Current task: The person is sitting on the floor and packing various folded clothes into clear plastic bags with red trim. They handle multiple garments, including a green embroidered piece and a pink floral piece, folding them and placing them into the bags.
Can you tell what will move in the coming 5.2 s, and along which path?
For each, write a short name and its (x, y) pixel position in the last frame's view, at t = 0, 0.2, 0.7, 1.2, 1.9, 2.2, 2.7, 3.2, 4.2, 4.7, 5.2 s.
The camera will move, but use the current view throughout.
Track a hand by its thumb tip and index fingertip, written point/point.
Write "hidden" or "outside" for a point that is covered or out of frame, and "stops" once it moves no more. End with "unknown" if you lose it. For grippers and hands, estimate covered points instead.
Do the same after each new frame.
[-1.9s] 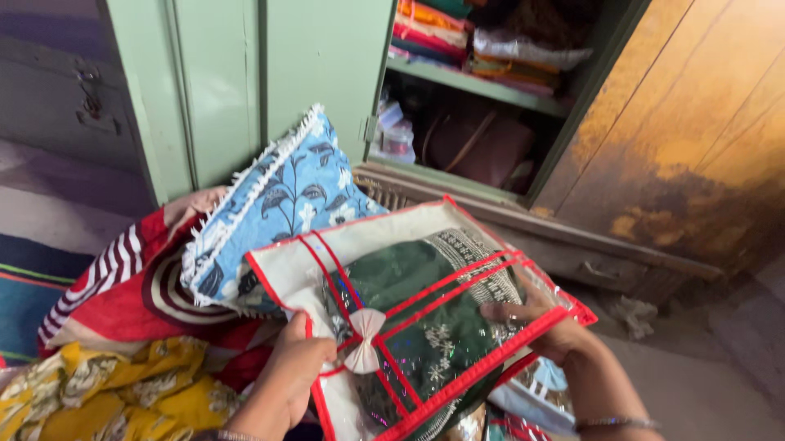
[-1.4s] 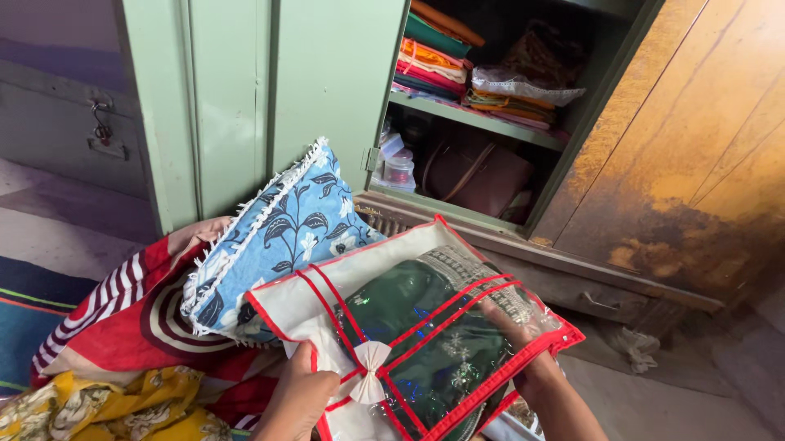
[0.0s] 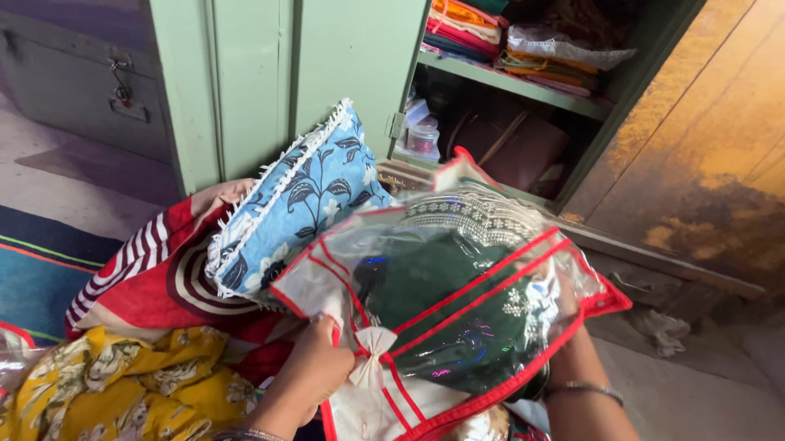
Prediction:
red-trimmed clear bag with white backing and bow: (442, 306) (423, 307) (442, 310) (435, 325) (428, 329) (440, 320) (438, 316) (440, 319) (435, 331) (433, 329) (423, 311)
green embroidered garment: (451, 288) (429, 283) (455, 284) (473, 305) (468, 295) (473, 295) (475, 293) (478, 300) (482, 298) (484, 288) (471, 278)
left hand: (344, 355)/(339, 322) (342, 356)/(341, 329) (359, 358)/(349, 324) (358, 347)/(344, 303) (363, 329)/(339, 307) (365, 324)/(339, 304) (370, 336)/(343, 308) (373, 349)/(350, 318) (366, 318)/(327, 306) (334, 322)/(313, 291) (342, 316)/(325, 287)
right hand: (525, 259)/(519, 258) (491, 241)/(487, 242) (519, 271)/(509, 252) (529, 281)/(514, 275) (538, 309)/(534, 278) (516, 320)/(552, 288) (558, 299)/(552, 288) (547, 301)/(548, 286) (499, 327)/(543, 305) (405, 310)/(430, 240) (436, 292)/(431, 233)

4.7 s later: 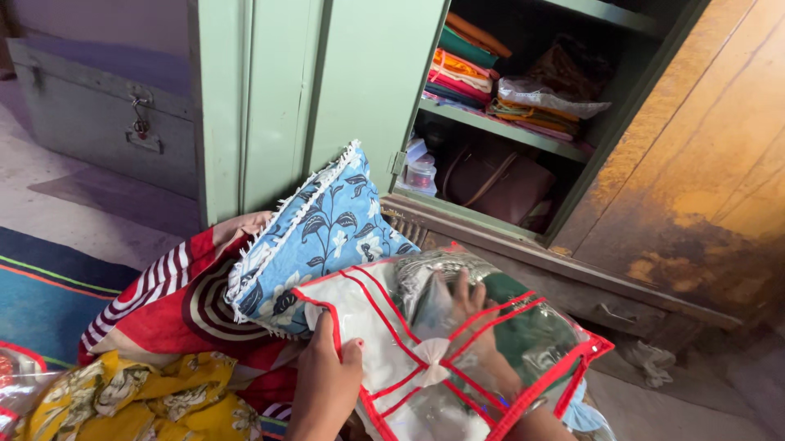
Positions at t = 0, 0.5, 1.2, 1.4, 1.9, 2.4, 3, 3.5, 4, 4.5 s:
red-trimmed clear bag with white backing and bow: (448, 349) (438, 335) (435, 338) (443, 337) (427, 339) (428, 337) (435, 354) (422, 361) outside outside
green embroidered garment: (491, 312) (479, 303) (468, 310) (482, 304) (472, 314) (477, 321) (479, 327) (464, 341) (197, 389) outside
left hand: (356, 343)/(336, 314) (363, 338)/(346, 311) (344, 323)/(331, 309) (393, 351)/(384, 346) (367, 383)/(369, 375) outside/(352, 431) (356, 368)/(360, 369) (296, 344)/(288, 313) outside outside
right hand: (418, 335)/(440, 269) (446, 317)/(441, 262) (489, 358)/(510, 306) (498, 359)/(504, 325) (522, 383)/(535, 341) (583, 362)/(588, 363) (533, 315)/(536, 326) (524, 318)/(514, 328) (304, 347)/(284, 336) outside

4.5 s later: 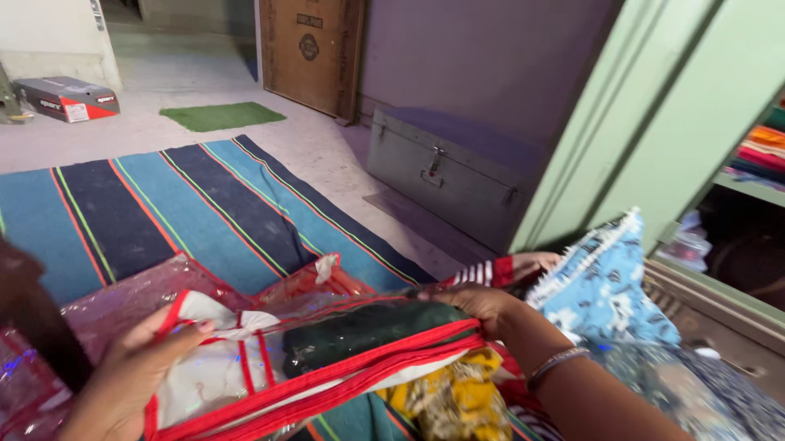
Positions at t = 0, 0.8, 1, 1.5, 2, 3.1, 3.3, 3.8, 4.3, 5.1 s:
red-trimmed clear bag with white backing and bow: (313, 358) (268, 338) (276, 333) (277, 310) (323, 293) stops
green embroidered garment: (374, 333) (297, 304) (301, 303) (299, 292) (324, 285) stops
white-trimmed bag of navy patterned clothes: (681, 392) (681, 392) (681, 392) (681, 392) (681, 392) outside (762, 423) (729, 404) (727, 419) (734, 413)
left hand: (203, 334)/(210, 317) (176, 399)/(155, 386) (209, 353)/(189, 327) (355, 305)/(338, 280) (434, 299)/(415, 270) (709, 421)/(675, 378) (672, 411)/(654, 382) (653, 408)/(627, 397) (596, 377)/(586, 367) (642, 431)/(620, 436)
right hand: (423, 297)/(416, 300) (380, 297)/(381, 297) (392, 306)/(391, 306) (407, 302)/(404, 300) (535, 312)/(524, 308) outside outside outside/(725, 439) outside outside

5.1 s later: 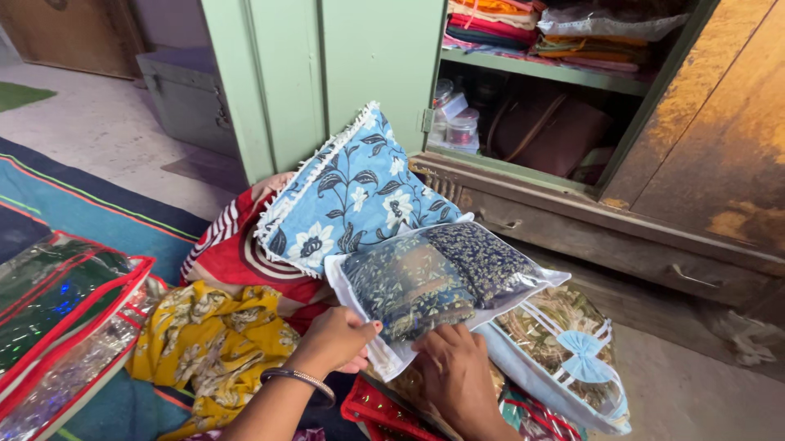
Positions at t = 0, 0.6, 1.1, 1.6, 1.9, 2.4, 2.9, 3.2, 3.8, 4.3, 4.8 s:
white-trimmed bag of navy patterned clothes: (435, 284) (439, 280) (442, 287) (444, 292) (458, 287) (459, 283) (465, 290) (462, 293) (467, 287) (473, 317) (473, 317)
red-trimmed bag of teal and red clothes: (411, 419) (411, 419) (411, 419) (411, 419) (411, 419) (411, 419) (411, 419) outside (469, 440) outside outside
clear bag of tan patterned cloth: (411, 386) (411, 386) (411, 386) (411, 386) (411, 386) (411, 386) (411, 386) (454, 385) (462, 373) (447, 427) (447, 427)
left hand: (375, 328)/(364, 339) (402, 366)/(392, 357) (453, 379)/(437, 381) (434, 350)/(430, 347) (386, 351)/(362, 305) (392, 372)/(362, 294) (402, 385)/(444, 328) (401, 356)/(433, 319) (402, 330)/(412, 320) outside (391, 390)/(354, 394)
right hand: (421, 361)/(419, 352) (427, 370)/(414, 360) (464, 367)/(454, 365) (511, 356)/(496, 356) (544, 344)/(523, 341) (518, 377)/(549, 295) (510, 409)/(540, 428) (493, 413)/(514, 394) (498, 400)/(502, 392) (502, 382)/(499, 385) (497, 391)/(500, 389)

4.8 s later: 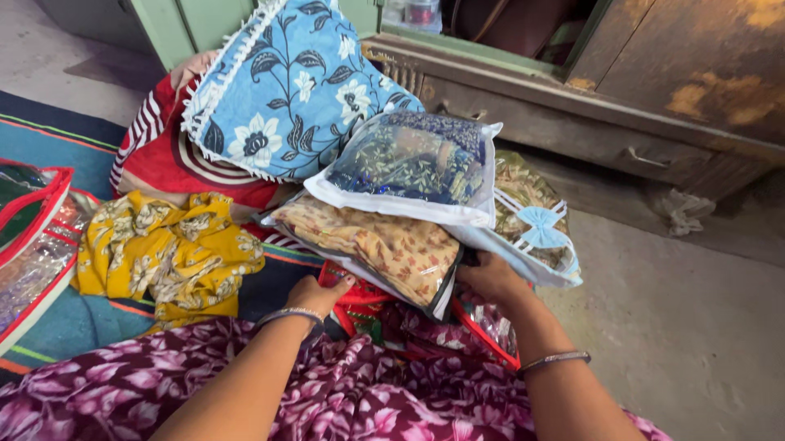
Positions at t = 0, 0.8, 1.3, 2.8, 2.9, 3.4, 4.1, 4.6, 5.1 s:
red-trimmed bag of teal and red clothes: (423, 321) (467, 321) (372, 342) (436, 172) (433, 178) (434, 185) (429, 184) (431, 165) (430, 187)
pink floral garment: (448, 333) (448, 333) (448, 333) (448, 333) (448, 333) (455, 245) (469, 252) (524, 245) hidden
left hand: (353, 281)/(318, 288) (393, 231)/(385, 244) (351, 145)/(343, 168) (408, 184)/(406, 176) (433, 227)/(432, 219) (412, 252)/(419, 234) (437, 243)/(448, 243) (421, 207)/(444, 200) (741, 108)/outside
right hand: (452, 270)/(456, 269) (480, 308)/(500, 298) (466, 370)/(482, 312) (525, 236)/(520, 250) (504, 257)/(495, 266) (500, 241)/(493, 246) (476, 238)/(464, 241) (517, 239)/(507, 254) outside/(751, 55)

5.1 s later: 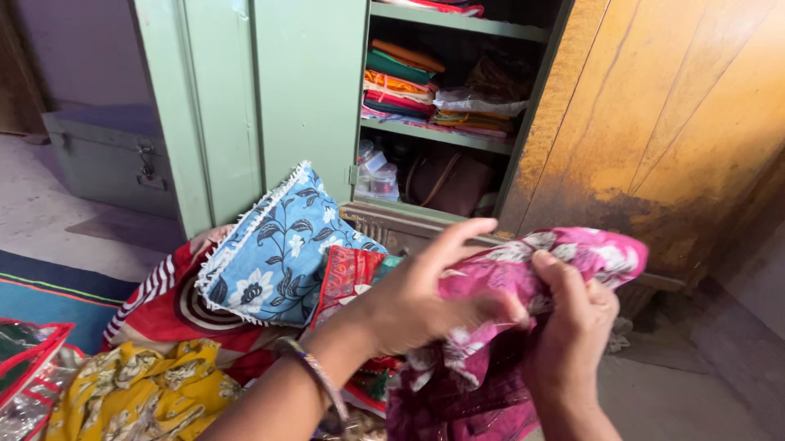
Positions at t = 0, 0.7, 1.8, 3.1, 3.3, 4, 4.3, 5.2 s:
pink floral garment: (503, 325) (395, 295) (384, 302) (383, 313) (387, 321) (392, 321) (393, 308) (381, 314)
left hand: (502, 305)/(487, 226) (357, 281)/(352, 262) (400, 351)/(390, 298) (390, 313)/(376, 295) (387, 312)/(380, 302) (332, 280)/(334, 282) (327, 253)/(327, 256) (404, 271)/(416, 183)
right hand: (554, 266)/(536, 264) (405, 290)/(410, 281) (429, 306)/(452, 284) (428, 320)/(433, 305) (440, 340)/(462, 310) (430, 357)/(437, 343) (450, 320)/(447, 311) (452, 166)/(391, 197)

